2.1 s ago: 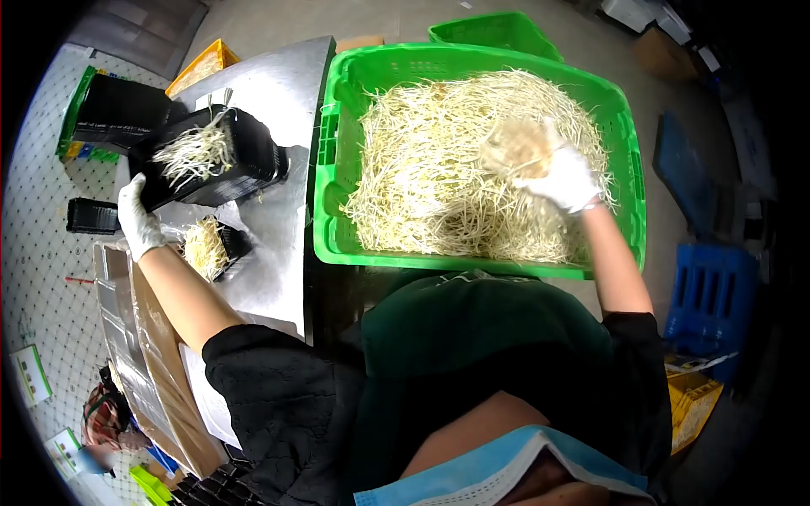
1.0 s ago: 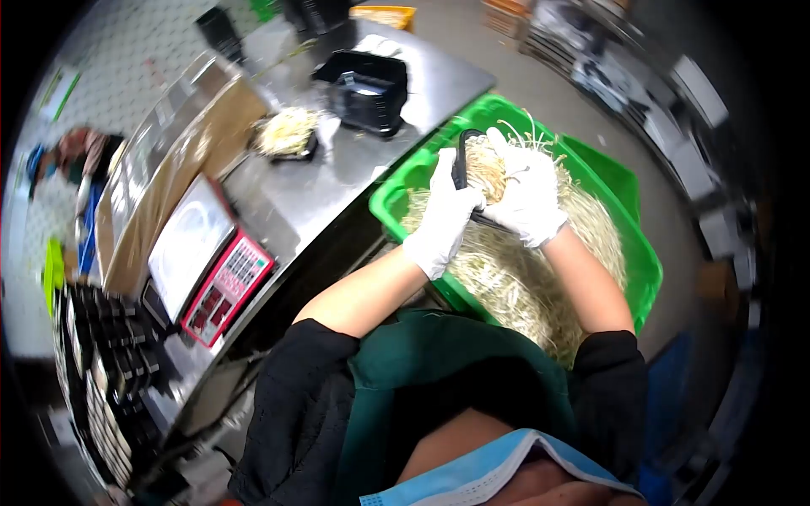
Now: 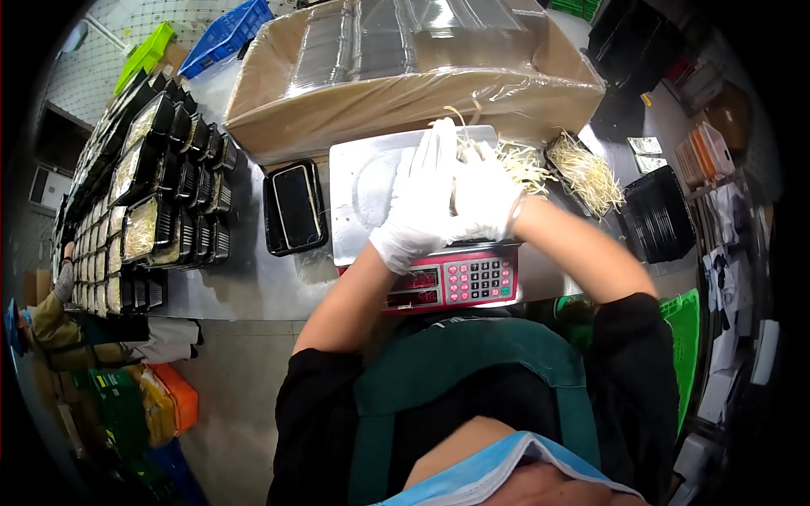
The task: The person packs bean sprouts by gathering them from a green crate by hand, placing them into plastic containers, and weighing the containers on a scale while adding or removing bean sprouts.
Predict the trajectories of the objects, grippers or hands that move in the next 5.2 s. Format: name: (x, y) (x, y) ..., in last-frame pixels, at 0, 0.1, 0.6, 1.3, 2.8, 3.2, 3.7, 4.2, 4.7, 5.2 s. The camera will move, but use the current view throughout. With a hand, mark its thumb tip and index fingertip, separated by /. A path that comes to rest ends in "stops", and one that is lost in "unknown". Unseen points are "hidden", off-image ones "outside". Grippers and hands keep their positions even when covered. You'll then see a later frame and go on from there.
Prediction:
black plastic tray: (458, 192) (463, 194) (467, 199) (472, 202) (471, 205) (465, 208) (435, 221) (442, 213) (423, 224) (459, 204)
handful of bean sprouts: (468, 177) (466, 194) (479, 198) (488, 197) (483, 201) (465, 208) (442, 216) (452, 208) (432, 219) (467, 203)
small bunch of bean sprouts: hidden hidden hidden (696, 172) (695, 163) (686, 190) (675, 219) stops
left hand: (483, 212)/(451, 133) (487, 228)/(458, 141) (488, 213)/(472, 176) (493, 223)/(476, 157) (486, 222)/(465, 181) (421, 209)/(395, 156) (458, 244)/(434, 190) (460, 238)/(433, 181) (446, 243)/(420, 192) (464, 239)/(441, 201)
right hand: (445, 215)/(434, 159) (481, 226)/(450, 159) (506, 178)/(495, 157) (687, 188)/(686, 174) (701, 192)/(698, 176) (641, 182)/(635, 159) (532, 178)/(527, 158) (558, 212)/(553, 203) (598, 196)/(592, 178) (526, 203)/(520, 171)

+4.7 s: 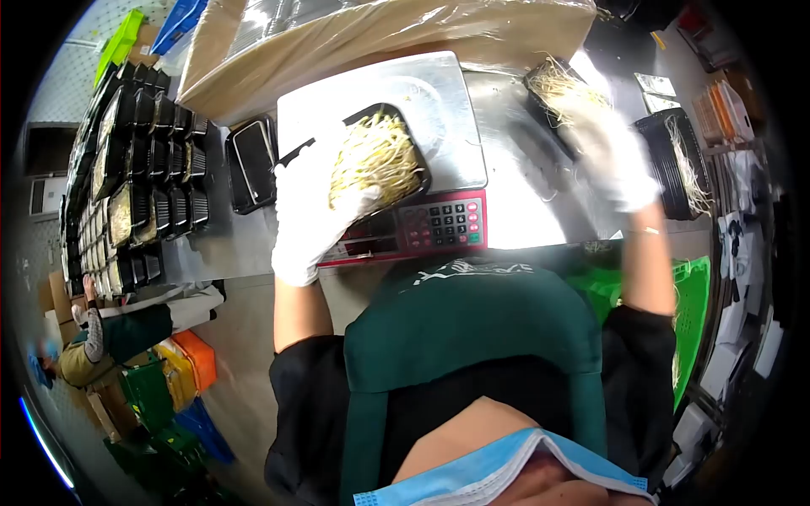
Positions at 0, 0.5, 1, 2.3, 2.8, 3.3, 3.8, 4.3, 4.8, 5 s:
black plastic tray: (353, 171) (392, 145) (389, 138) (399, 141) (382, 147) (382, 153) (266, 239) (187, 260) hidden hidden
clear plastic lid: hidden hidden hidden (399, 140) (382, 145) (382, 152) (264, 239) (185, 260) hidden hidden
handful of bean sprouts: (363, 164) (402, 142) (401, 133) (399, 141) (380, 148) (382, 153) (266, 239) (186, 261) hidden hidden
left hand: (380, 190)/(347, 136) (400, 185)/(372, 143) (412, 172)/(386, 101) (324, 117)/(314, 101) (328, 118)/(313, 93) (338, 137)/(322, 111) (241, 264)/(250, 254) (191, 272)/(200, 276) (472, 185)/(473, 155) (616, 287)/(628, 275)
right hand: (582, 130)/(573, 108) (474, 137)/(469, 99) outside (445, 84)/(440, 79) (412, 111)/(402, 71) (411, 116)/(413, 75) (422, 205)/(410, 175) (474, 184)/(472, 156) (559, 309)/(562, 287) (627, 384)/(642, 371)

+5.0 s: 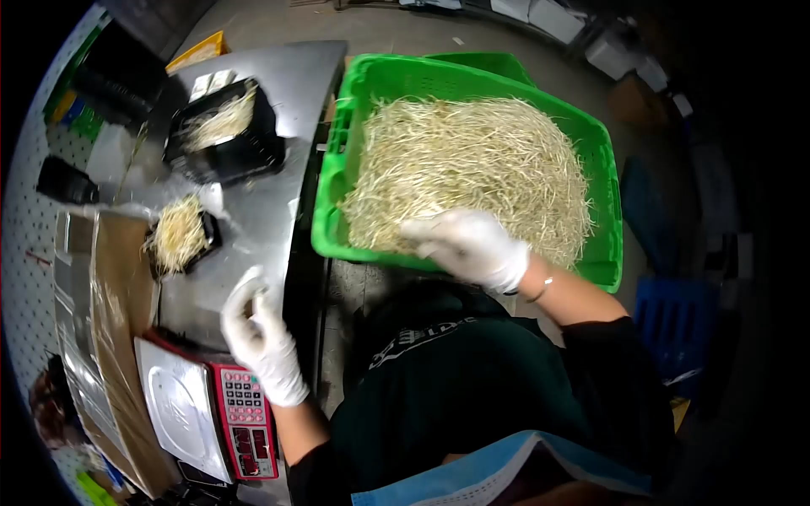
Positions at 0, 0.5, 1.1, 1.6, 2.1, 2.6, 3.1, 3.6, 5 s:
left hand: (261, 295)/(248, 280) (378, 200)/(376, 194) (420, 192)/(410, 172) (486, 239)/(501, 208) (511, 206)/(521, 168) (489, 196)/(509, 168) (497, 217)/(530, 201) (511, 193)/(516, 148) (488, 190)/(518, 146)
right hand: (427, 248)/(407, 226) (479, 141)/(491, 99) (534, 190)/(531, 140) (527, 180)/(526, 162) (530, 164)/(525, 123) (509, 142)/(508, 118) (541, 143)/(543, 119) (534, 196)/(537, 151) (545, 217)/(558, 167)

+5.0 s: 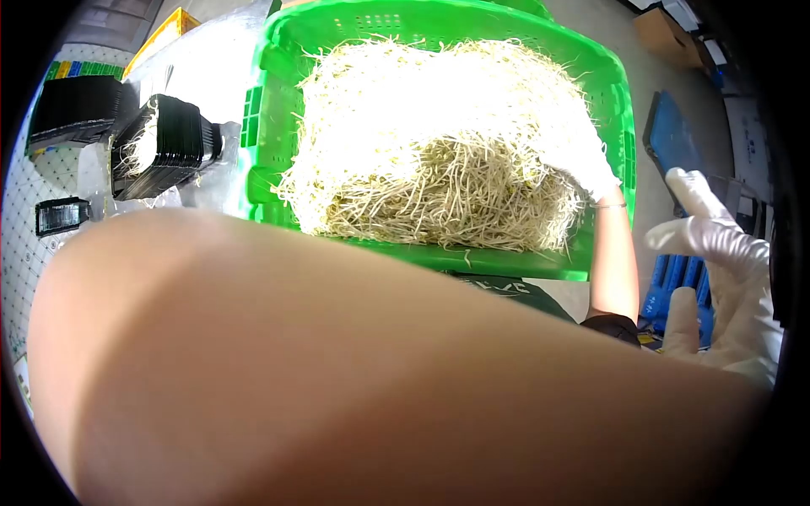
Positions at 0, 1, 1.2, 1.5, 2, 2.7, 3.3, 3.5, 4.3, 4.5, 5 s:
black plastic tray: (135, 145) (135, 145) (135, 145) (135, 145) (135, 145) (129, 148) (320, 122) (439, 96) (166, 401) (178, 401) (178, 397)
small bunch of bean sprouts: (143, 144) (143, 144) (143, 144) (143, 144) (143, 144) (136, 143) (329, 124) hidden hidden hidden hidden
handful of bean sprouts: hidden hidden hidden hidden (484, 116) (526, 90) (542, 96) (497, 90) (157, 410) (169, 406) (170, 400)
left hand: (435, 154)/(470, 93) (467, 65)/(486, 69) (464, 136)/(477, 113) (433, 172)/(447, 100) (229, 90)/(179, 53) (90, 179)/(87, 183) (226, 140)/(237, 115) (383, 98)/(378, 50) (177, 419)/(164, 411) (179, 424)/(172, 421) (169, 403)/(157, 401)
right hand: (525, 179)/(544, 114) (578, 129)/(582, 84) (578, 120)/(581, 67) (510, 97)/(500, 76) (472, 157)/(479, 99) (516, 131)/(545, 64) (548, 142)/(547, 55) (519, 92)/(465, 28) (180, 429)/(143, 417) (188, 430)/(166, 419) (171, 382)/(157, 387)

